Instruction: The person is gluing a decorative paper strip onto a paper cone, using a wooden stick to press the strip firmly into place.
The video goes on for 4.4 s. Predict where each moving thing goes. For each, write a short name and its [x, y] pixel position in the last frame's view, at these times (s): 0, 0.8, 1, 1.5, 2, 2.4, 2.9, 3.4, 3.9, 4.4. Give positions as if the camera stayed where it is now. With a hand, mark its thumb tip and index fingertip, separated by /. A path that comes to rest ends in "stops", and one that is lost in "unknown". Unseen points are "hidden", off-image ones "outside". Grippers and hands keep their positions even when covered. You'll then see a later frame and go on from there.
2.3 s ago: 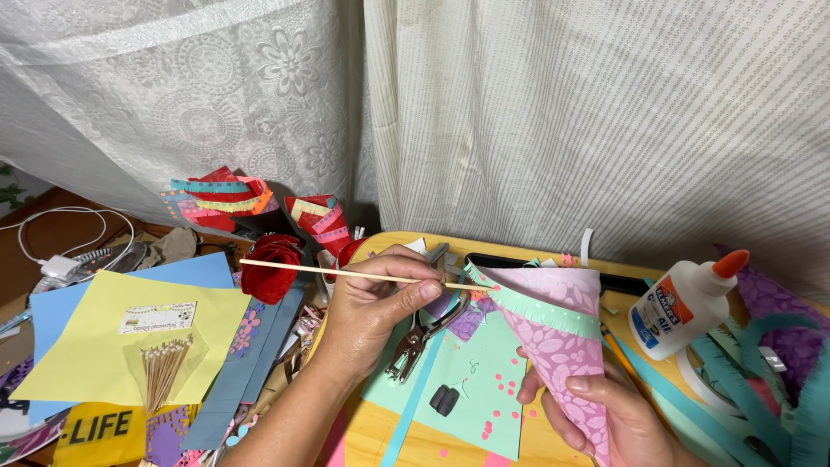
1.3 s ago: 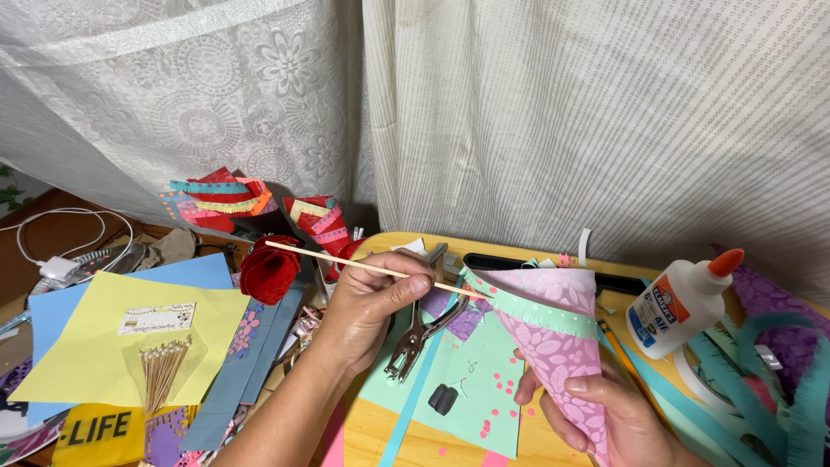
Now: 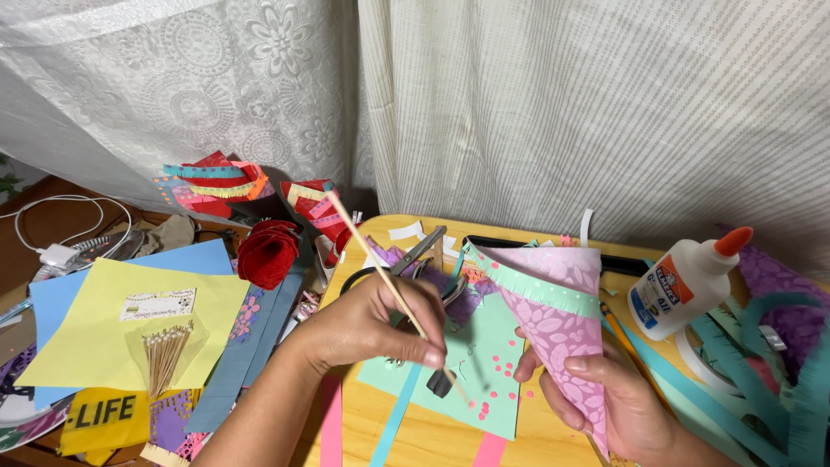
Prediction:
thin wooden stick: [399, 298] [364, 267] [362, 267] [363, 264] [363, 261] [419, 259] [434, 269] [439, 273] [424, 266] [369, 270]
pink floral paper cone with mint fringe: [560, 324] [551, 322] [549, 321] stops
small pink paper dot: [471, 405] [504, 287] [501, 287] [499, 285] [493, 285] hidden hidden hidden hidden hidden
small pink paper dot: hidden hidden hidden hidden hidden hidden hidden [494, 366] [493, 357] [515, 289]
left hand: [442, 364]/[441, 354] [445, 282]/[440, 273] [443, 282]/[438, 273] [440, 280]/[434, 272] [429, 277]/[426, 271] [466, 299]/[461, 303] [476, 313]/[472, 320] [479, 319]/[473, 325] [469, 312]/[467, 316] [449, 286]/[448, 277]
right hand: [570, 360]/[531, 361] [556, 364]/[513, 380] [556, 368]/[519, 381] [555, 366]/[521, 374] [554, 369]/[524, 364] [551, 356]/[530, 358] [550, 351]/[527, 341] [549, 351]/[529, 340] [552, 348]/[528, 349] [556, 345]/[523, 365]

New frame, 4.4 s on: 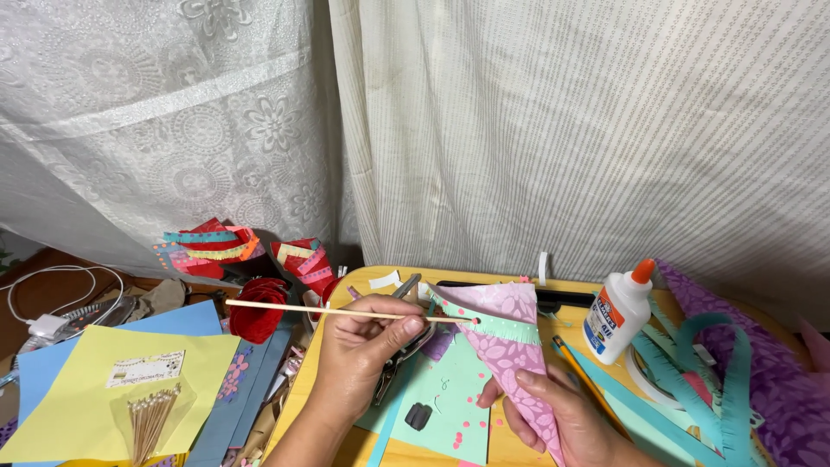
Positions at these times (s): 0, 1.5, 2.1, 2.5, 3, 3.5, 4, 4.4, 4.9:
thin wooden stick: [350, 313] [390, 328] [408, 344] [367, 319] [349, 311] [350, 312] [351, 312] [356, 311] [399, 335]
small pink paper dot: hidden hidden [465, 426] [470, 376] [464, 326] [466, 325] [467, 325] [470, 323] hidden
left hand: [420, 323]/[419, 315] [439, 373]/[436, 370] [451, 397]/[449, 393] [417, 349]/[418, 342] [413, 324]/[412, 314] [416, 326]/[415, 315] [416, 325]/[415, 315] [413, 337]/[411, 332] [451, 378]/[448, 374]
right hand: [519, 372]/[494, 394] [531, 366]/[499, 382] [526, 363]/[499, 367] [525, 364]/[500, 375] [521, 370]/[498, 369] [519, 372]/[496, 366] [518, 373]/[497, 371] [521, 369]/[500, 372] [521, 369]/[497, 365]

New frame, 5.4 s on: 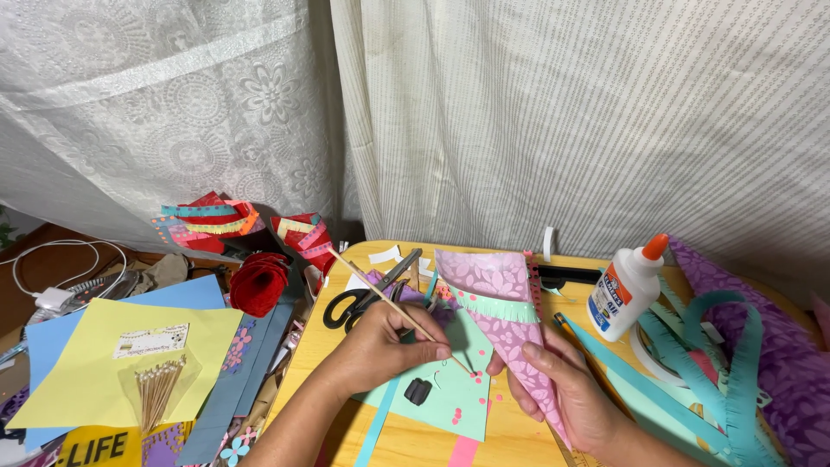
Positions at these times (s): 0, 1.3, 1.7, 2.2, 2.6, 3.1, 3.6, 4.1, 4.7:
thin wooden stick: [402, 311] [354, 292] [352, 295] [351, 297] [351, 297] [349, 296] [350, 283] [353, 293] [348, 276]
small pink paper dot: [477, 379] [477, 309] [479, 306] [477, 304] [477, 304] [478, 304] [480, 305] [476, 306] hidden
left hand: [452, 354]/[449, 350] [424, 309]/[423, 299] [425, 308]/[426, 298] [430, 308]/[427, 300] [430, 309]/[426, 298] [428, 305]/[423, 298] [412, 301]/[410, 296] [424, 307]/[421, 297] [394, 287]/[397, 289]
right hand: [524, 345]/[501, 344] [523, 345]/[502, 347] [522, 346]/[498, 343] [521, 348]/[499, 343] [521, 349]/[497, 341] [521, 348]/[498, 345] [532, 345]/[499, 338] [527, 346]/[497, 332] [549, 331]/[508, 364]

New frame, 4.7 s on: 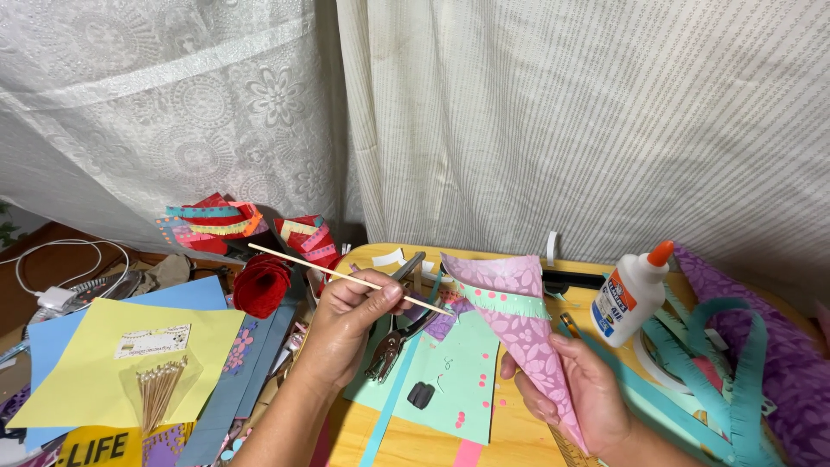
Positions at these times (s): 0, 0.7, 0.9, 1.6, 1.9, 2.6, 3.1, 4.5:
thin wooden stick: [353, 279] [359, 304] [361, 315] [361, 314] [345, 295] [351, 301] [380, 302] [355, 305]
small pink paper dot: hidden hidden hidden [486, 356] [486, 356] [486, 356] [483, 357] [490, 318]
left hand: [399, 290]/[401, 293] [433, 318]/[427, 306] [438, 320]/[434, 310] [437, 320]/[433, 314] [403, 297]/[400, 291] [414, 314]/[407, 302] [439, 341]/[443, 337] [432, 322]/[433, 312]
right hand: [553, 336]/[512, 370] [553, 341]/[512, 373] [550, 343]/[512, 370] [548, 343]/[511, 366] [560, 337]/[524, 365] [565, 334]/[524, 374] [562, 333]/[520, 362] [542, 355]/[514, 357]

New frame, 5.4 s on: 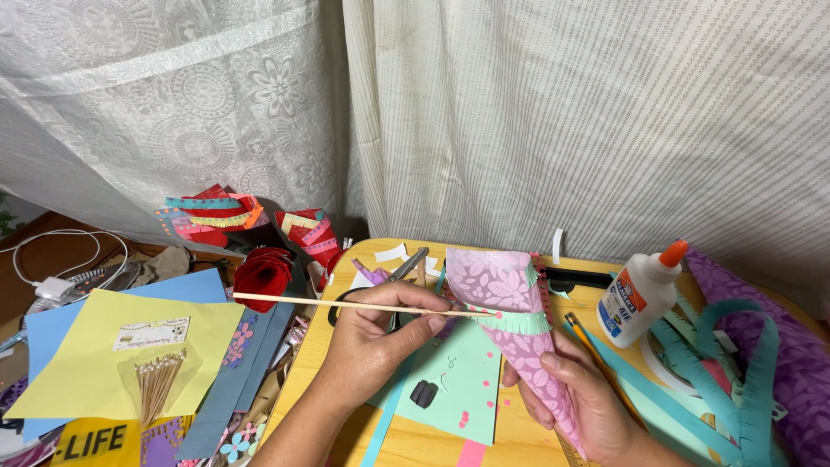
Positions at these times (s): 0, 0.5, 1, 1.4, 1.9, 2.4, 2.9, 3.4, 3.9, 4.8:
thin wooden stick: [364, 305] [358, 297] [363, 301] [366, 302] [365, 293] [364, 287] [406, 317] [415, 321] [392, 306] [375, 307]
pink floral paper cone with mint fringe: [517, 332] [517, 332] [517, 333] [517, 334] [517, 331] [520, 329] [537, 325] [537, 325] [537, 324] [527, 329]
small pink paper dot: hidden hidden hidden hidden hidden [485, 384] [485, 384] [484, 385] [495, 371] [504, 319]
left hand: [443, 320]/[446, 310] [430, 313]/[431, 303] [438, 319]/[439, 308] [442, 320]/[442, 310] [432, 311]/[432, 302] [422, 319]/[422, 311] [452, 358]/[456, 356] [456, 365]/[462, 364] [450, 349]/[454, 344] [448, 321]/[449, 314]

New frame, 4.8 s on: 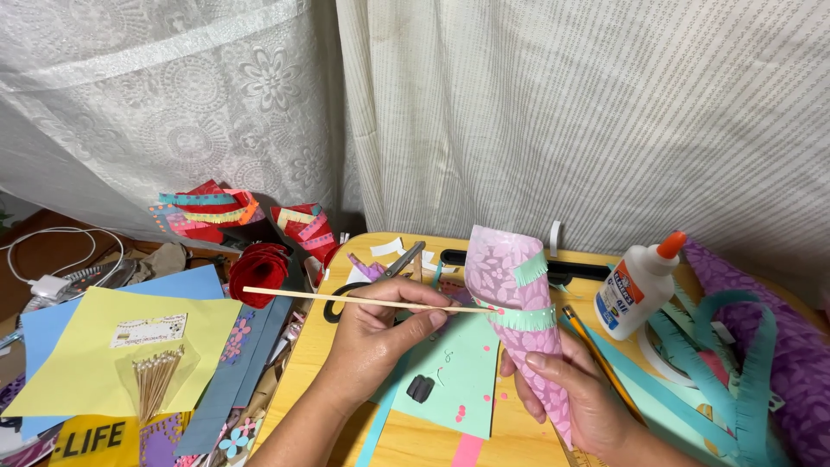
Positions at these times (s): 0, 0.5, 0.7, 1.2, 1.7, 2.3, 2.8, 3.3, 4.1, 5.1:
thin wooden stick: [370, 301] [372, 303] [373, 301] [371, 292] [356, 284] [391, 299] [409, 316] [399, 304] [377, 293] [373, 305]
small pink paper dot: hidden hidden hidden [485, 348] [485, 348] [485, 348] [485, 348] [486, 348] [489, 341] [504, 315]
left hand: [444, 314]/[444, 307] [448, 317]/[449, 307] [444, 315]/[446, 304] [434, 311]/[435, 298] [423, 304]/[421, 297] [441, 350]/[442, 348] [453, 368]/[455, 366] [458, 337]/[458, 336] [438, 325]/[441, 319] [447, 318]/[449, 312]

